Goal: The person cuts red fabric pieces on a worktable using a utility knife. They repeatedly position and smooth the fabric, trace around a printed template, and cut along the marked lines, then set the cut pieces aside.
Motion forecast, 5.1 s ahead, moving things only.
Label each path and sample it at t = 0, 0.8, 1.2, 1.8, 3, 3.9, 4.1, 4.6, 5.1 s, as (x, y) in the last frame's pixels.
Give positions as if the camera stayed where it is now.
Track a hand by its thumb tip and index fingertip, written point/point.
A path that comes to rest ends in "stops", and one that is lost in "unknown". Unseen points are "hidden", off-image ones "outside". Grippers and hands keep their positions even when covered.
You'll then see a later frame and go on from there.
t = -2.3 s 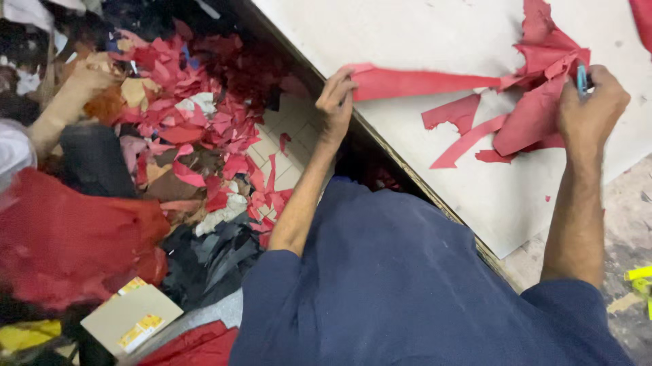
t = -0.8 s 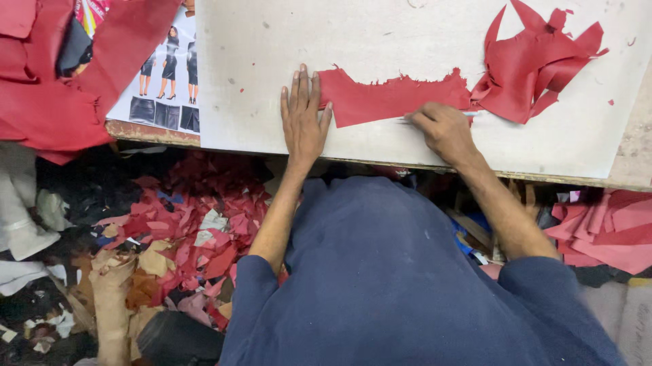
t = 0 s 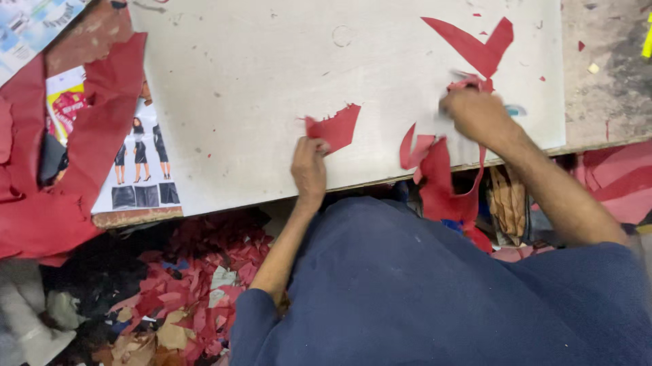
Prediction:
blue utility knife: (507, 110) (540, 93) outside outside (543, 73) (395, 88) (444, 116) (448, 129) (447, 52)
short red fabric strip: (335, 127) outside hidden hidden hidden hidden hidden hidden hidden
V-shaped red fabric scrap: (479, 53) (479, 89) (563, 137) hidden hidden hidden hidden hidden hidden
ragged pinkish-red fabric scrap: hidden hidden (539, 2) (587, 94) stops
triangular red fabric piece with thin tails: hidden hidden hidden outside (596, 53) (410, 86) (410, 87) (420, 80) (423, 78)
left hand: (319, 150)/(322, 146) outside (549, 120)/(558, 116) (536, 115)/(549, 108) (457, 17)/(452, 11) (271, 138)/(268, 134) (261, 134)/(258, 131) (407, 91)/(392, 57) (376, 100)/(347, 76)
right hand: (451, 119)/(448, 117) (501, 107)/(494, 108) outside outside (527, 79)/(538, 68) (407, 85)/(399, 71) (439, 119)/(447, 97) (435, 128)/(446, 127) (455, 55)/(442, 51)

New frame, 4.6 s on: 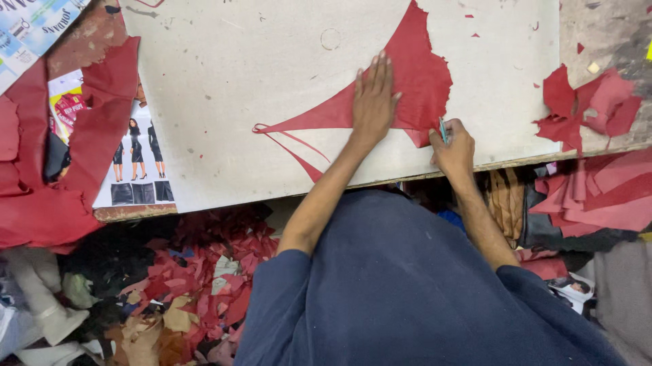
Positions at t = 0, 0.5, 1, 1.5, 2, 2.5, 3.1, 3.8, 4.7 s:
blue utility knife: (443, 132) (442, 55) (360, 69) outside (393, 80) outside hidden hidden outside
triangular red fabric piece with thin tails: (402, 89) (403, 88) (420, 80) (420, 80) (420, 80) (420, 80) (405, 95) (390, 108) (503, 104)
left hand: (402, 92)/(388, 58) (371, 101)/(341, 76) (299, 128)/(278, 109) (294, 128)/(273, 110) (367, 123)/(324, 100) (372, 121)/(320, 104) (312, 106)/(304, 110) (315, 105)/(308, 110) (402, 108)/(394, 105)
right hand: (431, 130)/(442, 130) (450, 58)/(437, 53) (329, 114)/(331, 109) outside (362, 120)/(357, 117) (463, 7)/(468, 7) (435, 57)/(428, 36) (361, 127)/(352, 116) outside

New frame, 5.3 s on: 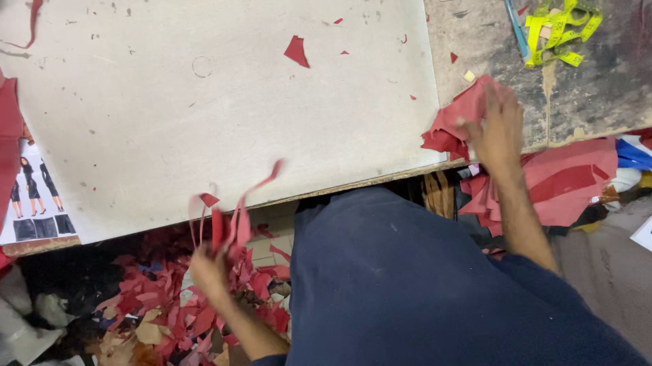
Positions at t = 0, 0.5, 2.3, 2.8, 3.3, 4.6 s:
triangular red fabric piece with thin tails: (232, 226) (222, 202) hidden hidden hidden hidden
large long red fabric piece: hidden hidden (227, 32) (108, 108) (155, 111) (196, 113)
left hand: (226, 243)/(209, 243) (229, 282)/(217, 288) (242, 97)/outside outside (136, 248)/(139, 239) (163, 210)/(156, 204)
right hand: (468, 122)/(489, 85) (299, 229)/(267, 232) unknown

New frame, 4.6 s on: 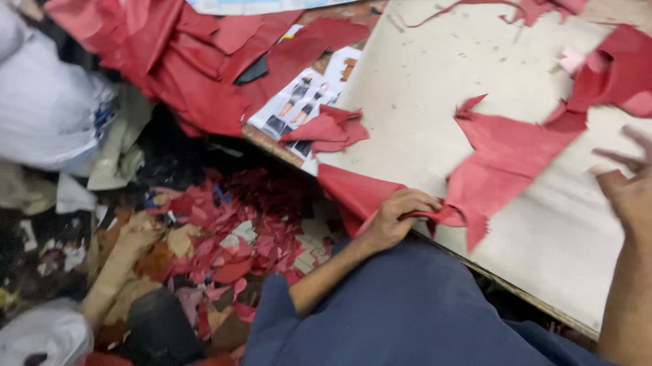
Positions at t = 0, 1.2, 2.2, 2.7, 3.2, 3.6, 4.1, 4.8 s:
large long red fabric piece: (494, 168) hidden (236, 28) stops
red fabric strip with jagged edge: hidden hidden (521, 215) (528, 219) (576, 224) outside (582, 242) (553, 242)
right hand: (572, 182)/(606, 138) (425, 158)/(418, 152) (567, 250)/(597, 251) (543, 276)/(557, 275) (582, 267)/(565, 259) (573, 338)/(551, 313) (622, 266)/(634, 269) (605, 273)/(622, 277)

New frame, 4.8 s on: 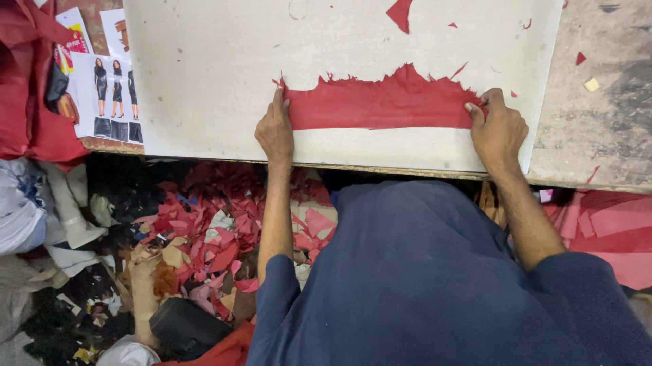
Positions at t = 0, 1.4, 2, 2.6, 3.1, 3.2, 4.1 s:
blue utility knife: hidden hidden (333, 94) (334, 92) (386, 93) (412, 94) hidden
red fabric strip with jagged edge: (379, 104) (382, 107) (379, 109) (379, 109) (379, 109) (379, 109) (396, 112)
left hand: (288, 102)/(278, 90) (295, 109)/(278, 100) (290, 104)/(285, 106) (302, 107)/(303, 86) (304, 112)/(312, 90) (303, 112)/(310, 91) (410, 98)/(409, 95)
right hand: (469, 104)/(486, 101) (553, 40)/(543, 32) (310, 94)/(305, 94) (307, 102)/(304, 98) (352, 105)/(347, 100) (374, 102)/(368, 98) (414, 134)/(419, 117)

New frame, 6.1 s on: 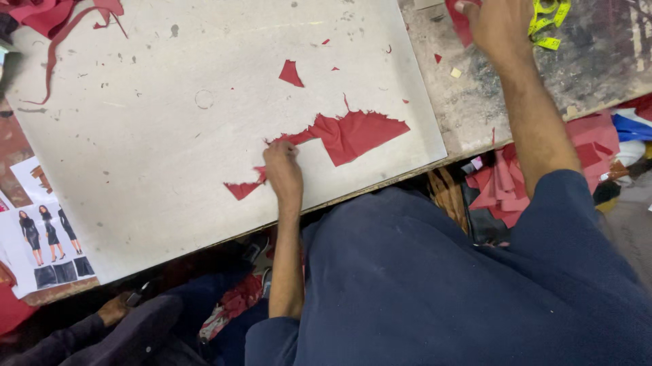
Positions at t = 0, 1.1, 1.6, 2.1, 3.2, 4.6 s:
wide curved red fabric piece: hidden hidden outside (154, 120) (266, 113) (290, 146)
left hand: (296, 152)/(296, 147) (304, 280)/(286, 268) (159, 245)/(156, 234) (165, 186)/(153, 177) (171, 139)/(153, 128) (197, 183)/(180, 160)
right hand: (459, 15)/(472, 6) (294, 165)/(270, 145) outside (202, 225)/(192, 215) (333, 98)/(348, 70) (223, 200)/(212, 157)

